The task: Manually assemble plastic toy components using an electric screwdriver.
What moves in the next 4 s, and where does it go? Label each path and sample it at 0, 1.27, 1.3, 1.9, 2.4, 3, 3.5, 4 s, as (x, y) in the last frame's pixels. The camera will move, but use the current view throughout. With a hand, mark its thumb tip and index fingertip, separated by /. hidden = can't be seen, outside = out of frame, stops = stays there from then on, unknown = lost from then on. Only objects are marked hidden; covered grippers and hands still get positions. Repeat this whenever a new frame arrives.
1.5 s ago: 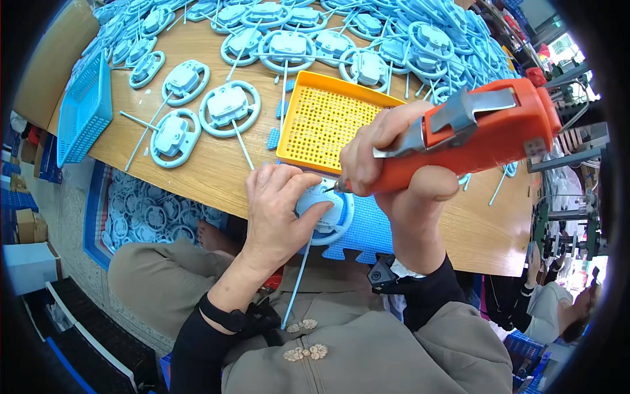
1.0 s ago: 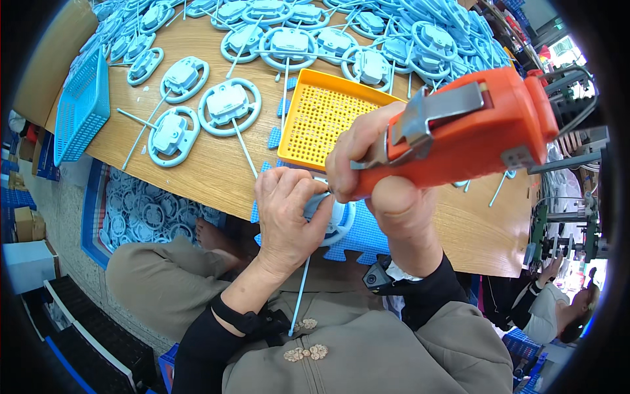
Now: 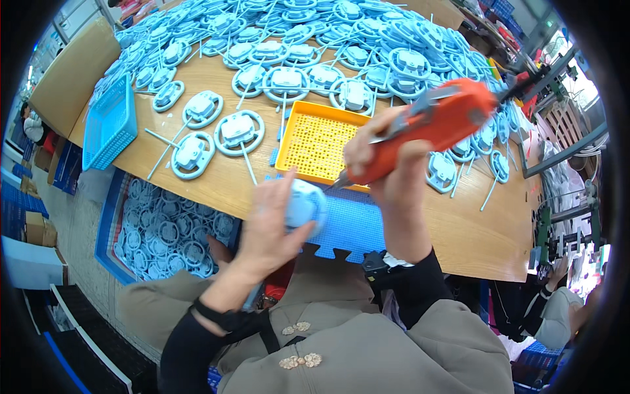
orange electric screwdriver: (423, 130) (416, 121) (417, 118) (382, 145) (372, 120) (432, 154) (429, 168) (427, 182)
light blue toy steering wheel: (239, 132) (280, 198) (289, 204) (305, 215) (298, 212) (302, 214) (302, 216) (305, 221)
left hand: (305, 223)/(289, 170) (257, 228)/(261, 177) (268, 233)/(272, 182) (304, 241)/(304, 197) (304, 235)/(302, 188) (315, 217)/(300, 212) (317, 223)/(313, 216) (323, 226)/(309, 221)
right hand: (419, 144)/(373, 128) (400, 138)/(375, 127) (406, 137)/(378, 125) (357, 181)/(330, 153) (356, 149)/(328, 137) (460, 186)/(391, 148) (451, 203)/(382, 163) (434, 225)/(376, 179)

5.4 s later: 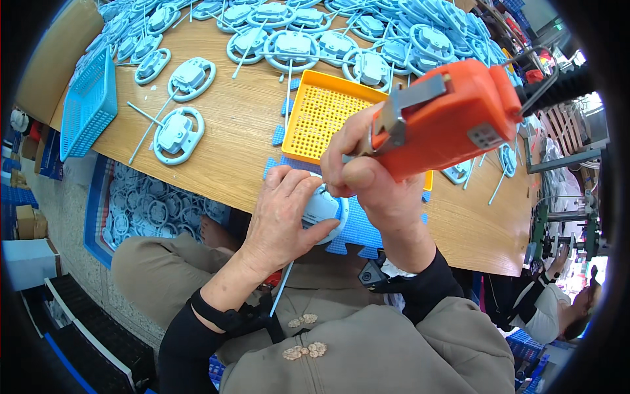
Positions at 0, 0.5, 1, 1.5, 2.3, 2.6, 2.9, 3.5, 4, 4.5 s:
orange electric screwdriver: (438, 123) (507, 143) (467, 110) (461, 108) (452, 161) (441, 146) (482, 126) (462, 117) (485, 135) (446, 169)
light blue toy steering wheel: (318, 211) (228, 191) hidden hidden hidden hidden hidden hidden hidden hidden
light blue toy steering wheel: (178, 135) (178, 135) (177, 129) (297, 201) (316, 200) (312, 199) (227, 176) (184, 162) stops
light blue toy steering wheel: (191, 78) (191, 78) (191, 78) (191, 78) (191, 78) (191, 78) (191, 78) (184, 76) (311, 200) (313, 203)
left hand: (331, 221)/(323, 182) (235, 206)/(219, 169) (156, 151)/(176, 108) (280, 229)/(288, 179) (317, 223)/(306, 179) (315, 221)/(303, 176) (225, 199)/(217, 143) (183, 90)/(171, 66) (302, 226)/(302, 178) (309, 228)/(303, 181)
right hand: (350, 172)/(352, 139) (519, 160)/(460, 119) (451, 123)/(414, 104) (443, 123)/(409, 108) (405, 219)/(373, 151) (384, 197)/(356, 144) (496, 154)/(441, 114) (428, 131)/(410, 118) (514, 183)/(443, 115) (376, 228)/(364, 162)

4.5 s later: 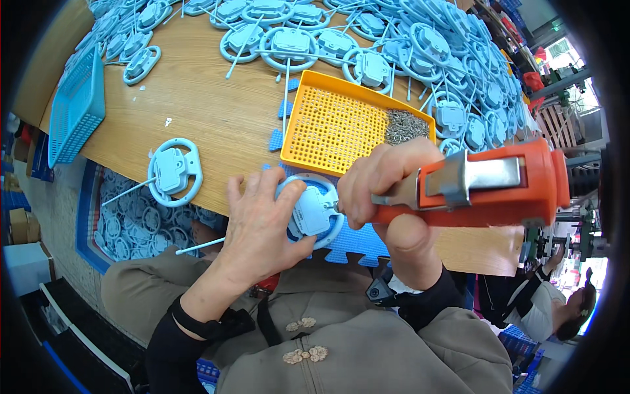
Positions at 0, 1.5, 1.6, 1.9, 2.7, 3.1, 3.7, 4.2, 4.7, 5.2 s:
orange electric screwdriver: (463, 189) (506, 159) (508, 156) (508, 143) (467, 173) (456, 182) (453, 126) (403, 119) (453, 179) (508, 161)
blue plastic basket: (77, 106) (77, 106) (77, 106) (77, 106) (77, 106) (42, 134) (91, 168) (82, 176) stops
light blue toy steering wheel: hidden (226, 12) (228, 13) (213, 32) (157, 84) (157, 84) (157, 84) (157, 84) (160, 107) (78, 95)
left hand: (307, 235)/(302, 187) (277, 25)/(258, 0) (280, 22)/outside (265, 48)/(247, 24) (128, 97)/(108, 77) (64, 135)/(40, 136) (80, 151)/(74, 152) (106, 145)/(96, 133) (166, 129)/(166, 92) (150, 30)/(138, 14)
right hand: (391, 254)/(373, 175) (499, 186)/(464, 141) (498, 185)/(463, 138) (503, 175)/(457, 128) (454, 209)/(428, 150) (434, 208)/(425, 156) (409, 101)/(403, 74) (379, 158)/(371, 106) (425, 204)/(414, 157) (497, 216)/(454, 148)

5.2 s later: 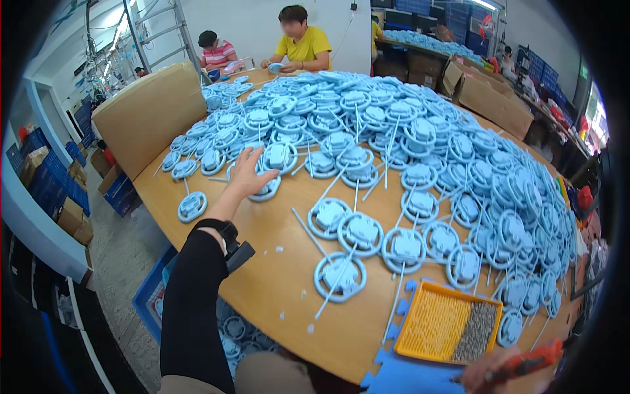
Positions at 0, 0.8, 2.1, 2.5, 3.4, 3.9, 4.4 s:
orange electric screwdriver: (520, 365) (553, 331) hidden (555, 347) hidden hidden hidden
light blue toy steering wheel: hidden hidden hidden hidden (326, 131) (322, 136) (264, 148)
left hand: (272, 175)/(260, 149) (340, 191)/(326, 176) (315, 158)/(304, 140) (323, 185)/(325, 166) (324, 133)/(315, 119) (324, 136)/(313, 131) (258, 141)/(254, 139)
right hand: (503, 393)/(497, 360) (537, 364)/(532, 331) (558, 336)/(556, 305) unknown

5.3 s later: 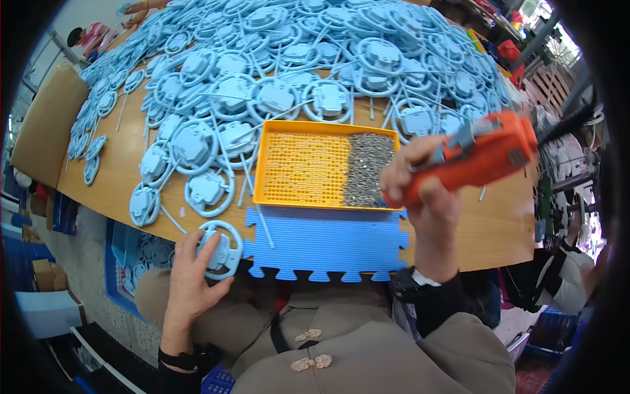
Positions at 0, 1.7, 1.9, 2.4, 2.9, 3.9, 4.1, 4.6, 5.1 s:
orange electric screwdriver: (463, 161) (390, 181) (368, 187) (354, 179) (418, 128) (407, 121) (408, 123) (421, 155) (386, 201)
light blue toy steering wheel: (218, 250) (294, 236) (292, 239) (288, 240) hidden hidden hidden hidden hidden
light blue toy steering wheel: (209, 191) (209, 191) (209, 191) (209, 191) (216, 187) (184, 205) stops
light blue toy steering wheel: (193, 146) (193, 146) (193, 146) (193, 146) (193, 146) (303, 238) (307, 244) (303, 237) (302, 240)
left hand: (226, 280)/(217, 236) (310, 252)/(287, 216) (312, 252)/(287, 215) (306, 255)/(280, 220) (217, 207)/(203, 173) (300, 269)/(294, 224) (306, 266)/(304, 221) (316, 253)/(296, 220) (320, 254)/(298, 225)
right hand: (416, 189)/(414, 150) (368, 218)/(336, 168) (311, 230)/(313, 188) (315, 218)/(315, 188) (387, 131)/(379, 120) (374, 123)/(372, 121) (373, 124)/(372, 123) (421, 178)/(378, 144) (331, 239)/(332, 198)

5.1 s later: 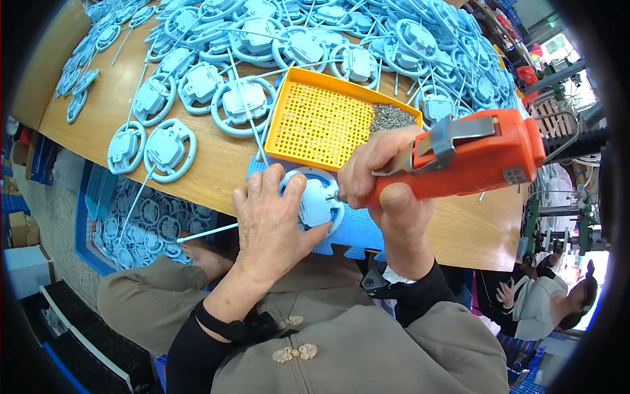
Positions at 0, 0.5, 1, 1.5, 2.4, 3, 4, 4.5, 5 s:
orange electric screwdriver: (448, 161) (467, 105) (444, 97) (479, 121) (451, 150) (456, 104) (469, 128) (374, 115) (352, 107)
light blue toy steering wheel: (169, 149) (169, 149) (171, 154) (316, 203) (316, 203) hidden hidden hidden hidden
light blue toy steering wheel: (312, 202) (187, 236) hidden hidden hidden hidden hidden hidden hidden
light blue toy steering wheel: (243, 104) (243, 104) (243, 104) (243, 104) (243, 104) (243, 104) (260, 202) (280, 201) (277, 202)
left hand: (321, 222)/(304, 185) (205, 257)/(176, 205) (169, 175)/(146, 153) (312, 229)/(300, 187) (311, 228)/(297, 189) (223, 197)/(203, 133) (249, 226)/(229, 195) (279, 223)/(264, 194) (274, 225)/(263, 191)
right hand: (388, 193)/(374, 152) (438, 102)/(425, 92) (415, 91)/(401, 84) (492, 129)/(441, 88) (395, 190)/(373, 144) (428, 105)/(410, 90) (513, 170)/(424, 92) (314, 165)/(306, 117) (279, 158)/(289, 131)

